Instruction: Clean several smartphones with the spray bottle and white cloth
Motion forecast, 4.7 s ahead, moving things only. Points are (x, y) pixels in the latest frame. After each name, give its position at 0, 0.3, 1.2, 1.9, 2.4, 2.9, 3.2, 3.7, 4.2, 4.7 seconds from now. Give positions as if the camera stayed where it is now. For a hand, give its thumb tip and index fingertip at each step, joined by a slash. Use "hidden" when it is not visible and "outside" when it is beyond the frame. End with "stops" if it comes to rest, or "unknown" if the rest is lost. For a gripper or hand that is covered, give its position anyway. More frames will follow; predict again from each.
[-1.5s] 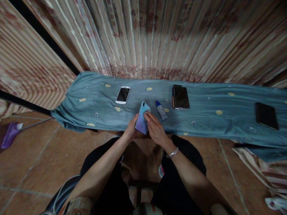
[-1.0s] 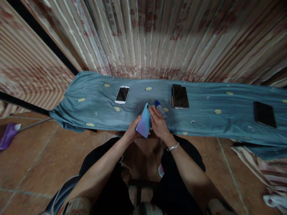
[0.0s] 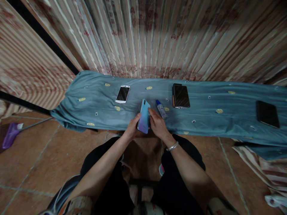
blue-purple gradient smartphone: (144, 116) (144, 116) (148, 123) (148, 121) (148, 119) (144, 116) (144, 117) (145, 121) (142, 121) (135, 115)
white cloth: hidden hidden hidden hidden (155, 111) (151, 120) (150, 120) (148, 125) (146, 130) (143, 135)
left hand: (141, 113)/(146, 116) (142, 113)/(146, 116) (151, 121)/(151, 122) (149, 120)/(151, 123) (148, 118)/(149, 119) (144, 115)/(145, 115) (143, 117)/(144, 110) (147, 122)/(146, 113) (144, 121)/(145, 115) (138, 116)/(136, 108)
right hand: (150, 117)/(147, 108) (151, 120)/(145, 110) (156, 114)/(149, 104) (157, 112)/(154, 103) (154, 112)/(152, 106) (149, 114)/(146, 109) (148, 115)/(145, 109) (145, 118)/(141, 112) (143, 119)/(141, 114) (140, 126)/(137, 122)

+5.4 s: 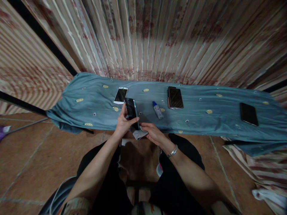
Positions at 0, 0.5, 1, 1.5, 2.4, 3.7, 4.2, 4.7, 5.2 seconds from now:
blue-purple gradient smartphone: (132, 113) (132, 114) (136, 117) (134, 116) (134, 115) (138, 117) (138, 118) (140, 120) (142, 123)
white cloth: (139, 134) (146, 125) (145, 123) (145, 124) (146, 122) (144, 122) (147, 119) (152, 112) (141, 112)
left hand: (139, 118)/(127, 102) (138, 114)/(131, 107) (141, 116)/(136, 110) (139, 114)/(134, 111) (140, 113)/(134, 110) (135, 110)/(137, 110) (133, 110)/(138, 112) (137, 113)/(138, 115) (139, 116)/(141, 115)
right hand: (137, 128)/(135, 127) (145, 121)/(142, 117) (146, 120)/(144, 113) (147, 120)/(145, 116) (150, 116)/(146, 115) (142, 120)/(142, 116) (144, 116)/(144, 113) (152, 110)/(150, 107) (142, 117)/(141, 109)

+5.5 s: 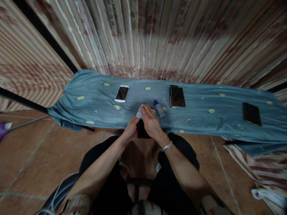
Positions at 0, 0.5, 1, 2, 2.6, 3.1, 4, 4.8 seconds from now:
blue-purple gradient smartphone: (143, 124) (143, 122) (142, 124) (135, 113) (134, 112) (137, 114) (145, 123) (145, 128)
white cloth: (141, 112) (144, 111) (141, 112) (135, 125) (139, 122) (143, 122) (151, 112) (146, 114)
left hand: (143, 117)/(145, 114) (142, 115)/(144, 116) (140, 113)/(144, 113) (125, 105)/(133, 106) (125, 105)/(133, 104) (130, 106)/(137, 108) (140, 113)/(147, 113) (141, 113)/(149, 114)
right hand: (144, 116)/(140, 106) (149, 116)/(145, 105) (143, 117)/(140, 107) (137, 132)/(127, 125) (143, 129)/(133, 122) (146, 122)/(140, 117) (155, 113)/(150, 107) (150, 115)/(144, 110)

